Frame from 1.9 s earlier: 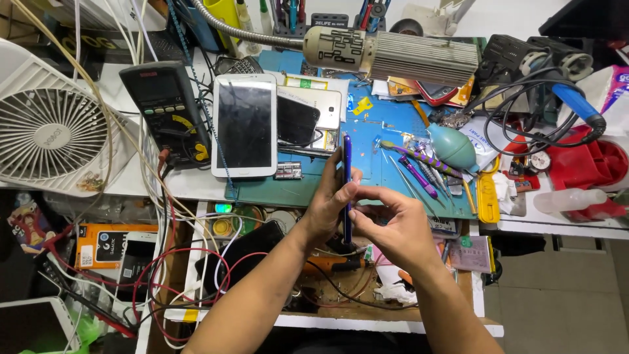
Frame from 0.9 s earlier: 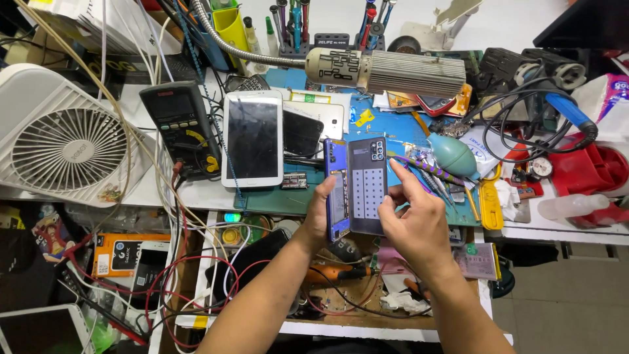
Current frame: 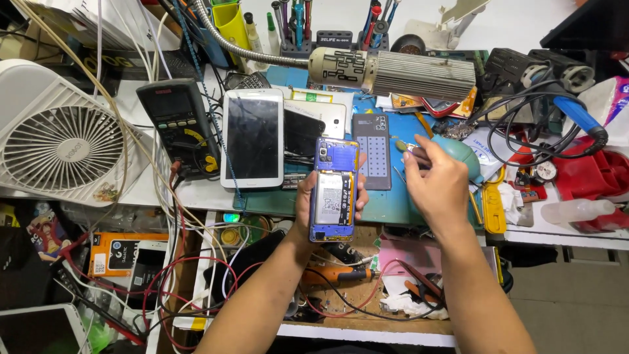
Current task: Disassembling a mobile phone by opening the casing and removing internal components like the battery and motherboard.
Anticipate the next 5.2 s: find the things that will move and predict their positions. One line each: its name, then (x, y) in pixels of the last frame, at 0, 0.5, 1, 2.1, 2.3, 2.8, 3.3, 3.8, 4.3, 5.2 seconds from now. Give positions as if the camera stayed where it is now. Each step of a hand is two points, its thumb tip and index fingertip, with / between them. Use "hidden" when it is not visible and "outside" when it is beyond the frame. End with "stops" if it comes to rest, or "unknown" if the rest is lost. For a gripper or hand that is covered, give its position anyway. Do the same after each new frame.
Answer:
blue smartphone body: (333, 191) (333, 187) (333, 184) (338, 179) (340, 179) (336, 174) (318, 169) (321, 166) (335, 160) (328, 161)
dark ribbed precision screwdriver: hidden hidden hidden hidden (443, 154) (445, 165) (393, 205) (388, 203) (401, 196) (393, 187)
left hand: (315, 174)/(365, 165) (309, 167)/(365, 161) (310, 164)/(366, 166) (303, 157)/(364, 160) (305, 159)/(363, 164) (303, 158)/(350, 146) (288, 171)/(329, 143) (296, 168)/(332, 140) (315, 163)/(352, 138) (306, 168)/(344, 139)
right hand: (410, 156)/(416, 139) (418, 211)/(420, 197) (433, 201)/(430, 195) (440, 176)/(444, 172) (434, 176)/(437, 168) (441, 167)/(446, 158) (385, 205)/(400, 201) (382, 204)/(393, 204) (392, 190)/(403, 192) (376, 194)/(399, 181)

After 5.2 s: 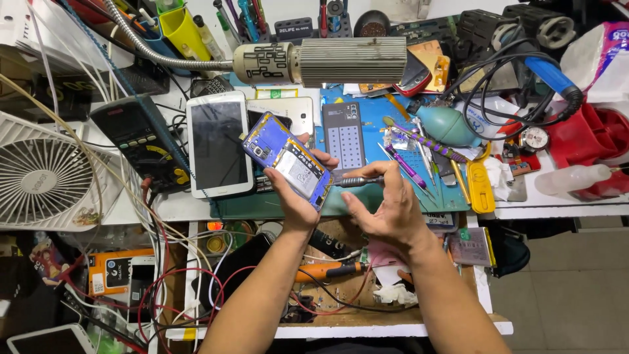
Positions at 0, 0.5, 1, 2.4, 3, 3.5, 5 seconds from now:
blue smartphone body: (288, 162) (292, 162) (293, 162) (292, 162) (291, 162) (298, 160) (277, 176)
left hand: (263, 174)/(305, 137) (270, 184)/(305, 133) (270, 182)/(304, 132) (271, 182)/(304, 134) (272, 182)/(303, 135) (275, 181)/(311, 132) (253, 193)/(289, 147)
right hand: (341, 191)/(363, 174) (364, 188)/(375, 177) (361, 179)/(378, 176) (357, 180)/(375, 185) (348, 183)/(369, 189) (345, 201)/(370, 192) (365, 180)/(360, 148)

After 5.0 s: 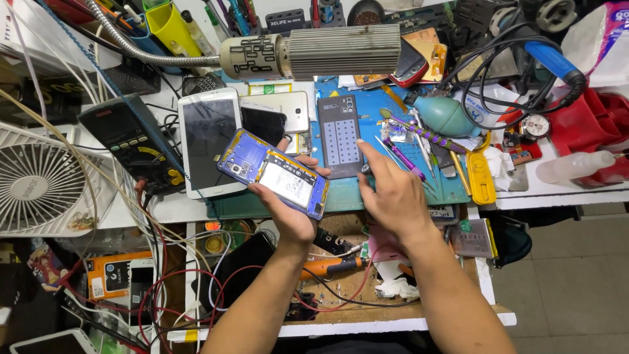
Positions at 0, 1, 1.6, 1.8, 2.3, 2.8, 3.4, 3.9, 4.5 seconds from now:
blue smartphone body: (274, 174) (277, 178) (299, 184) (321, 196) (342, 204) (345, 202) stops
dark ribbed precision screwdriver: (368, 170) (392, 166) (353, 232) (359, 232) (372, 232) (378, 227) (441, 167) (415, 181) (412, 185)
left hand: (250, 193)/(286, 144) (250, 200)/(287, 145) (286, 193)/(296, 146) (303, 201)/(313, 155) (321, 222)/(342, 210) (321, 223)/(336, 218) (380, 221)/(377, 197) (382, 217)/(378, 196) (377, 199)/(374, 196)
right hand: (364, 175)/(359, 144) (387, 175)/(385, 155) (336, 212)/(331, 200) (356, 214)/(347, 209) (370, 213)/(360, 212) (365, 222)/(363, 211) (439, 166)/(437, 149) (403, 177)/(412, 172) (409, 178)/(416, 172)

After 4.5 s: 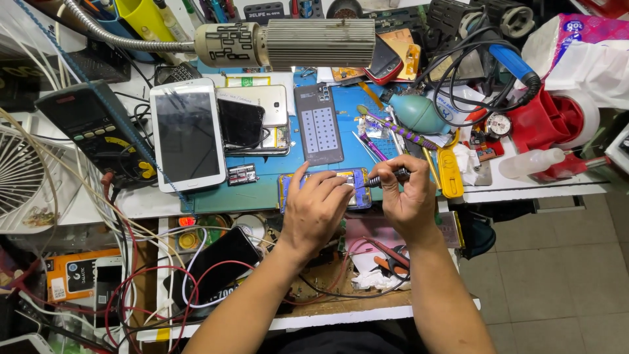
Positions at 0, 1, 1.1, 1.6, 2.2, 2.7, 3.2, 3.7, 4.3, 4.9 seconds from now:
left hand: (353, 191)/(351, 188) (322, 158)/(322, 154) (333, 168)/(334, 162) (354, 193)/(356, 187) (340, 171)/(341, 161) (372, 203)/(368, 192) (373, 205)/(368, 191) (373, 204)/(367, 191) (352, 188)/(351, 183) (355, 187)/(352, 185)
right hand: (383, 169)/(390, 164) (377, 174)/(383, 169) (376, 174)/(383, 168) (378, 172)/(385, 166) (384, 166)/(389, 163) (370, 173)/(377, 153) (374, 168)/(376, 153) (369, 175)/(374, 162) (372, 172)/(379, 154) (376, 171)/(385, 159)

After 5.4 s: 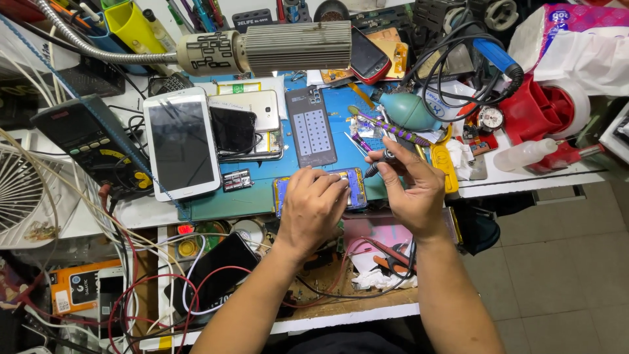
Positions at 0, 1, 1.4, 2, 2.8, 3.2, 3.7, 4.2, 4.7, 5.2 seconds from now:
left hand: (347, 188)/(345, 183) (349, 187)/(346, 186) (349, 187)/(348, 185) (343, 189)/(335, 136) (333, 182)/(347, 164) (333, 181)/(343, 166) (338, 179)/(343, 173) (344, 181)/(346, 177) (346, 182)/(346, 179) (351, 191)/(355, 188)
right hand: (381, 163)/(384, 140) (381, 157)/(385, 140) (360, 162)/(364, 147) (374, 160)/(378, 145) (361, 167)/(371, 152) (362, 167)/(369, 154) (378, 158)/(385, 138) (380, 162)/(386, 142) (383, 163)/(391, 142) (376, 165)/(377, 147)

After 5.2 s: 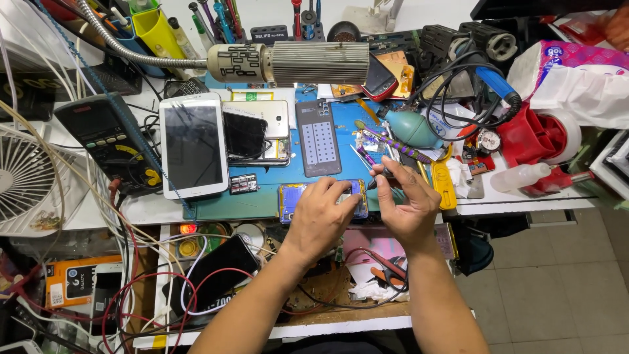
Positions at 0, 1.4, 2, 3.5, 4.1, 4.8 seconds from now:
left hand: (354, 200)/(359, 197) (354, 196)/(353, 194) (352, 196)/(351, 196) (353, 196)/(348, 188) stops
right hand: (381, 176)/(383, 159) (380, 174)/(389, 159) (375, 175)/(380, 160) (356, 171)/(361, 151) (359, 174)/(367, 159) (363, 173)/(370, 160)

